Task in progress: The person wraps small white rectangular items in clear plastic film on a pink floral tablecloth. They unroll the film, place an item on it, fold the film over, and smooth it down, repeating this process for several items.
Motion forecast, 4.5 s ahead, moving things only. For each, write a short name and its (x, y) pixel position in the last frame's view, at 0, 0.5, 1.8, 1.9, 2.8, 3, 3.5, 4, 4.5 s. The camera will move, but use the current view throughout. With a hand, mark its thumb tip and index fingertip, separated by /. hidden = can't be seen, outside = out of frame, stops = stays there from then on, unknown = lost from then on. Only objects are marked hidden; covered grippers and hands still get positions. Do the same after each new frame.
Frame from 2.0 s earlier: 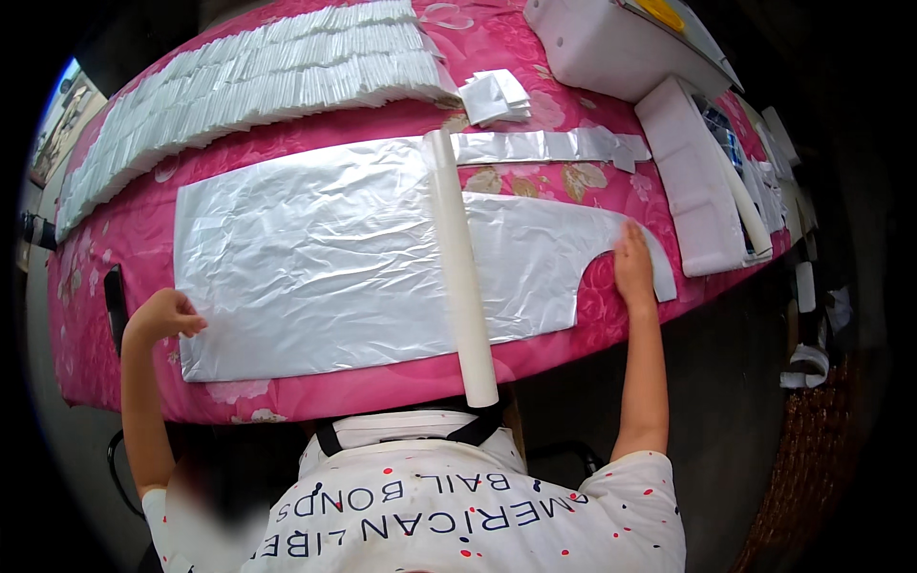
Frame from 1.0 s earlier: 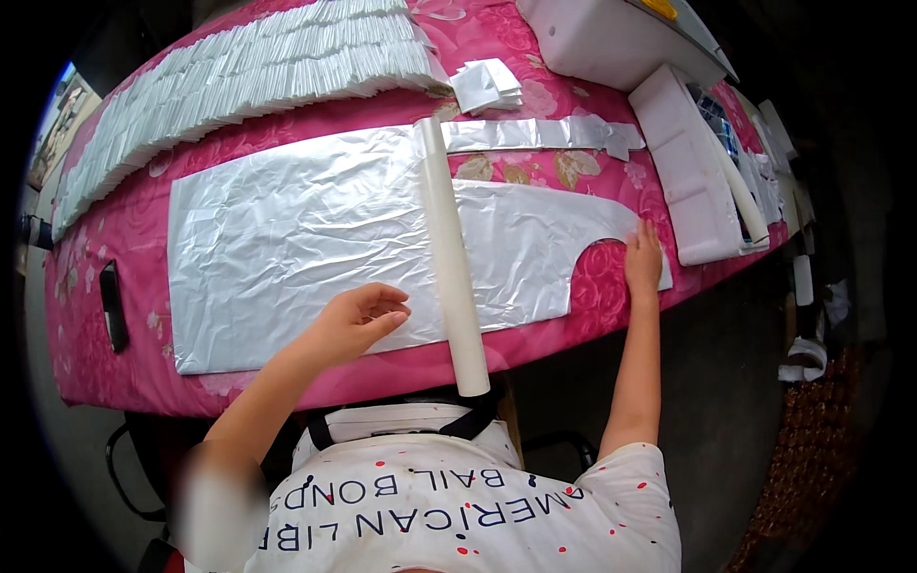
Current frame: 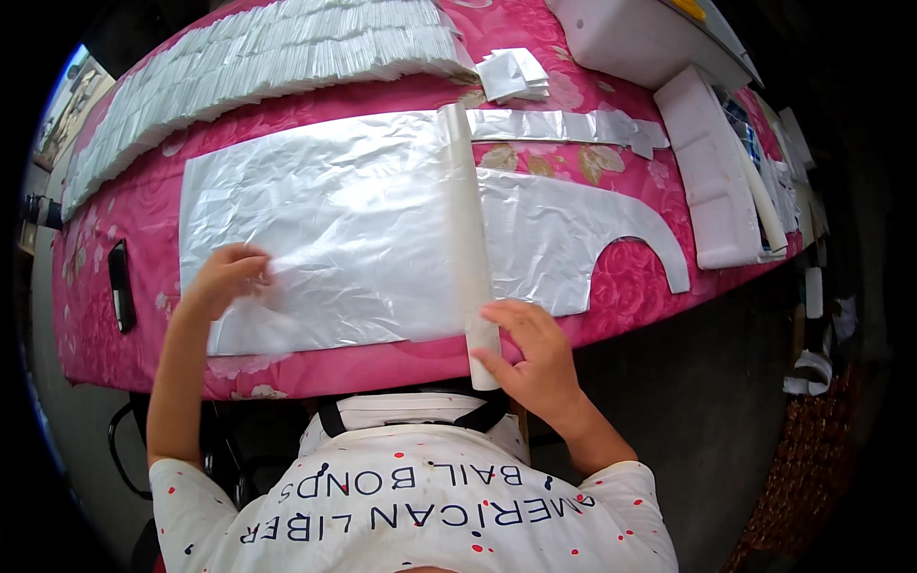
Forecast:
long white roller tube: (470, 246) (472, 246) (309, 273) (281, 278) (213, 277) (217, 281) (267, 257) (294, 254) (322, 245)
thin white plastic apron: (372, 236) (350, 240) (288, 249) (266, 259) (202, 259) (200, 254) (250, 233) (282, 230) (317, 211)
left hand: (265, 264)/(270, 264) (338, 267)/(344, 234) (243, 354)/(242, 328) (226, 376)/(222, 353) (238, 383)/(196, 354) (236, 407)/(246, 364) (296, 408)/(312, 366) (318, 391)/(323, 364) (312, 355)/(311, 319)
right hand: (475, 352)/(487, 313) (471, 366)/(501, 350) (269, 394)/(236, 349) (267, 351)/(242, 312) (189, 281)/(189, 221) (184, 261)/(201, 223) (219, 220)/(243, 198) (254, 214)/(278, 194) (284, 223)/(306, 207)

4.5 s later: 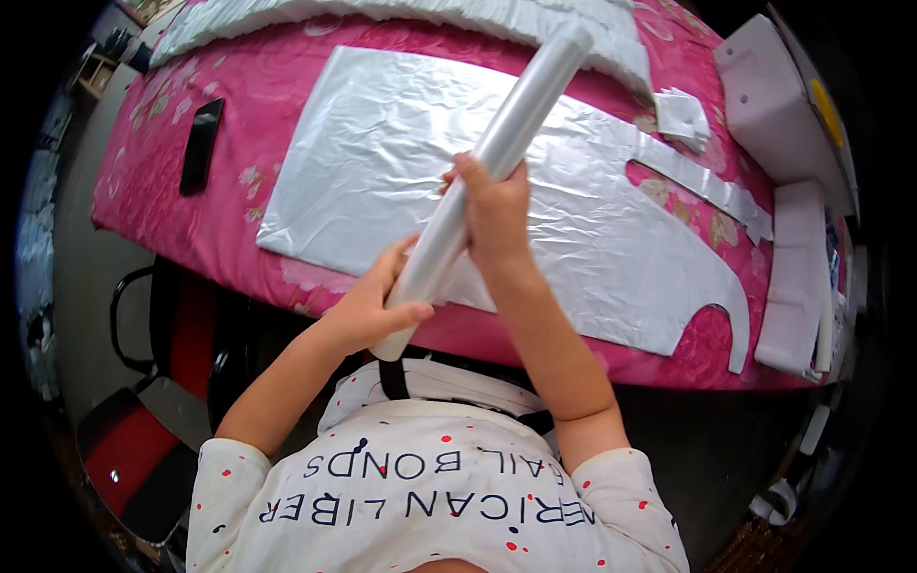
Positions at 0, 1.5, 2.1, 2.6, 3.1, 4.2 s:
long white roller tube: (473, 192) (431, 284) (422, 316) (482, 340) (515, 258) (664, 219)
thin white plastic apron: (494, 158) (460, 252) (548, 223) (561, 226) (528, 201) (524, 220)
left hand: (426, 299)/(428, 260) (373, 359)/(403, 360) (347, 363)/(370, 371) (365, 367)/(378, 334) (472, 346)/(507, 301) (472, 374)/(522, 315)
right hand: (457, 153)/(477, 148) (531, 170)/(527, 177) (652, 159)/(646, 161) (651, 146)/(646, 145) (581, 133)/(578, 136) (654, 247)/(673, 206)

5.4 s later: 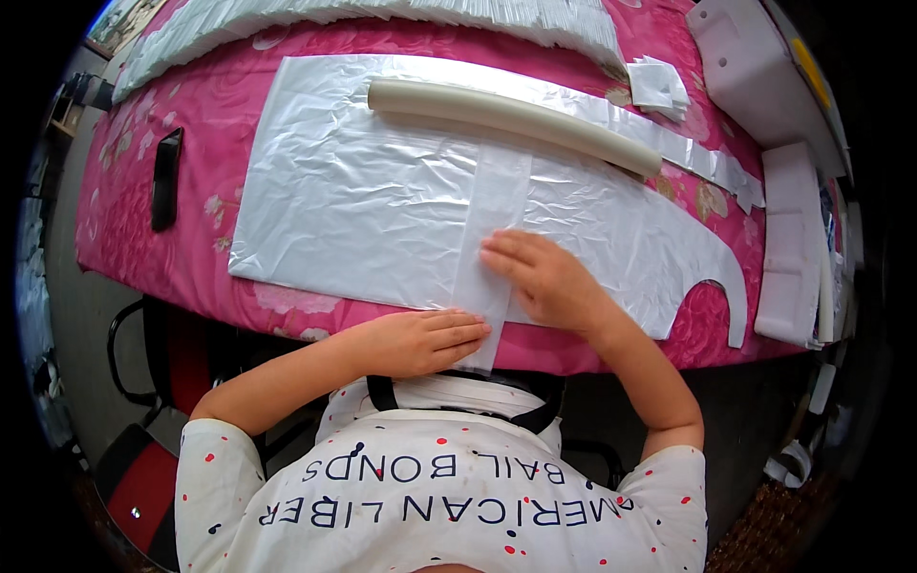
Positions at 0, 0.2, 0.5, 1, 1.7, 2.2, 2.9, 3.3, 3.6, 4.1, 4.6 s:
thin white plastic apron: (490, 244) (491, 252) (492, 253) (501, 196) (498, 250) (491, 253) (502, 199) (502, 197) (500, 192) (496, 227) (501, 256)
left hand: (449, 363)/(481, 341) (452, 361)/(481, 344) (452, 312)/(486, 273) (480, 229)/(469, 193) (459, 273)/(477, 239) (460, 293)/(486, 265) (494, 286)/(501, 221) (500, 273)/(494, 210) (483, 258)/(494, 204) (462, 285)/(490, 257) (463, 299)/(494, 277)
right hand: (522, 276)/(488, 250) (509, 298)/(482, 264) (506, 288)/(489, 264) (517, 232)/(515, 246) (517, 297)/(516, 281) (511, 288)/(496, 270) (510, 228)/(515, 247) (513, 250)/(526, 222) (516, 255)/(507, 211) (522, 261)/(507, 244) (521, 293)/(512, 276)

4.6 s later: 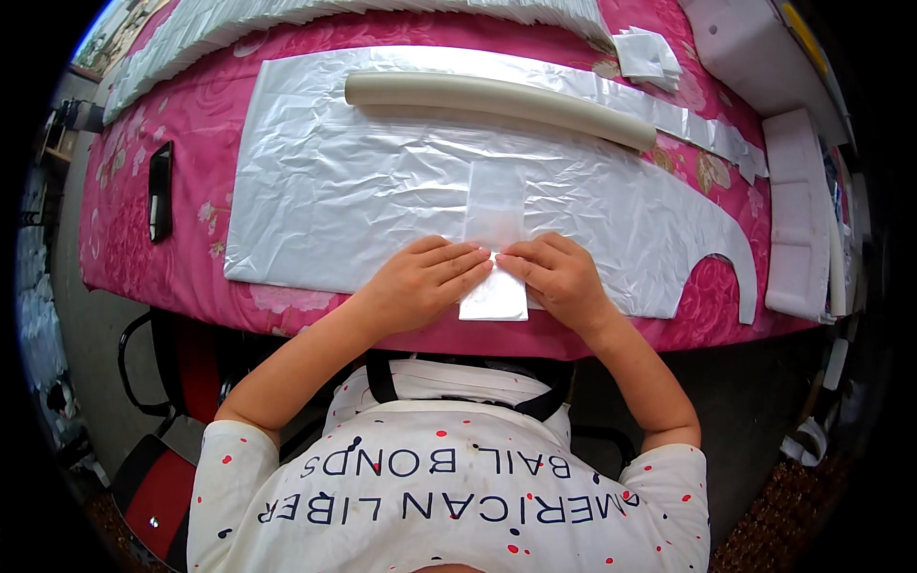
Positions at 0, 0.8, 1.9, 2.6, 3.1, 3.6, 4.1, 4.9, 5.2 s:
long white roller tube: (503, 99) (503, 99) (503, 99) (503, 99) (503, 99) (503, 99) (511, 160) (569, 228) (573, 233)
thin white plastic apron: (494, 241) (495, 204) (498, 206) (631, 103) (679, 69) (679, 71) (691, 76) stops
thin white plastic apron: (433, 178) (433, 178) (433, 178) (433, 178) (433, 178) (433, 178) (433, 178) (486, 181) (486, 171)
left hand: (458, 287)/(488, 262) (472, 212)/(449, 161) (503, 272)/(471, 177) (360, 350)/(363, 342) (386, 332)/(385, 303) (393, 319)/(398, 289) (492, 284)/(498, 215) (582, 305)/(588, 228) (591, 303)/(599, 233)
right hand: (517, 278)/(506, 260) (514, 206)/(522, 232) (527, 230)/(534, 202) (360, 347)/(345, 317) (685, 85)/(682, 82) (672, 75)/(687, 65) (566, 254)/(574, 213) (727, 257)/(732, 245) (734, 264)/(738, 258)

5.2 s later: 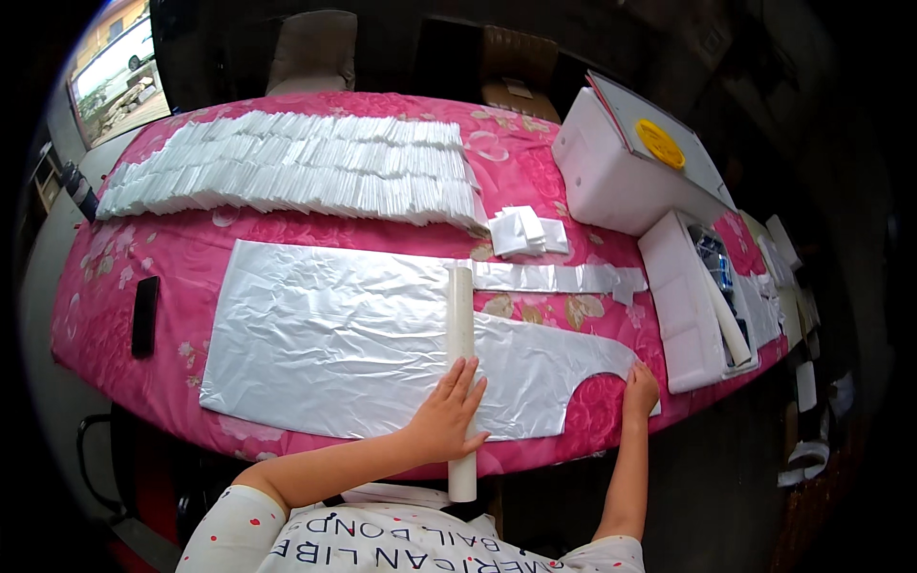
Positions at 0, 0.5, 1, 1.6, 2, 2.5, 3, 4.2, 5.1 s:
long white roller tube: (461, 384) (459, 380) (453, 384) (456, 388) (452, 388) (452, 388) (452, 388) (461, 388) (298, 370)
thin white plastic apron: (401, 344) (400, 351) (374, 352) (375, 352) (377, 348) (375, 348) (380, 345) (376, 350) (280, 343)
left hand: (487, 434)/(483, 381) (467, 411)/(465, 380) (267, 360)/(268, 355) (428, 377)/(440, 341) (432, 382)/(437, 340) (433, 382)/(436, 341) (432, 383)/(436, 341) (423, 272)/(438, 289) (193, 389)/(215, 382)
right hand: (633, 371)/(636, 365) (466, 423)/(470, 409) (455, 467)/(478, 454) (451, 478)/(472, 487) (451, 408)/(472, 428) (508, 264)/(498, 262) (603, 240)/(595, 220) (475, 385)/(468, 353) (319, 394)/(299, 362)

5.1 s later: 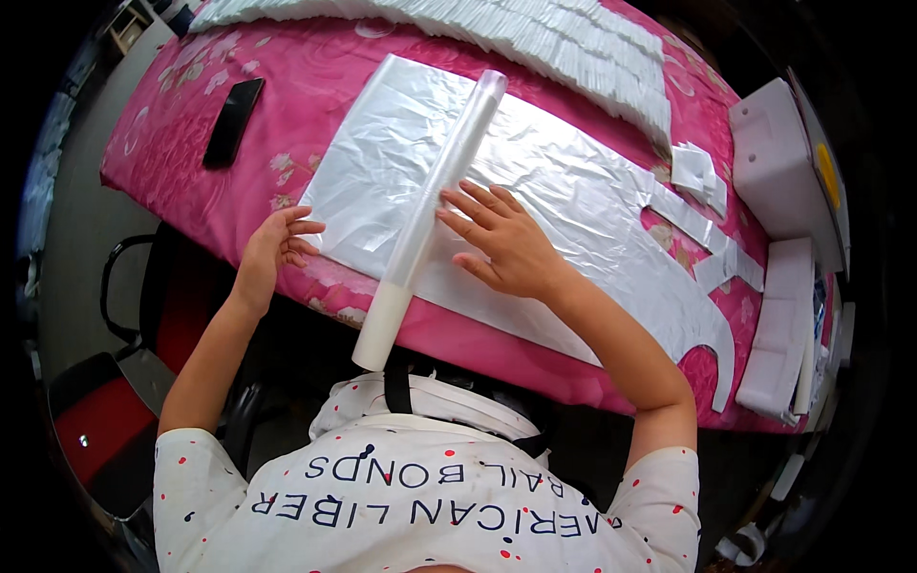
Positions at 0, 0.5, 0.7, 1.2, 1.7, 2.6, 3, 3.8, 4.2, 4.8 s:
long white roller tube: (427, 218) (356, 172) (366, 190) (489, 213) (496, 239) (432, 305) (427, 315) (493, 302) (527, 261) (553, 256)
thin white plastic apron: (418, 179) (370, 146) (383, 148) (521, 166) (528, 206) (477, 268) (484, 273) (550, 248) (544, 236) (533, 254)
left hand: (279, 212)/(309, 208) (330, 302)/(302, 247) (347, 321)/(347, 267) (441, 337)/(468, 323) (458, 298)/(463, 299) (392, 333)/(407, 361) (402, 351)/(404, 362) (459, 315)/(476, 271) (488, 378)/(523, 317) (503, 391)/(527, 328)
right hand: (454, 255)/(442, 209) (325, 178)/(337, 126) (354, 162)/(395, 125) (511, 162)/(498, 133) (479, 223)/(493, 216) (576, 193)/(565, 201) (575, 204)/(568, 210) (629, 182)/(623, 184) (599, 170)/(595, 173) (576, 286)/(584, 248)

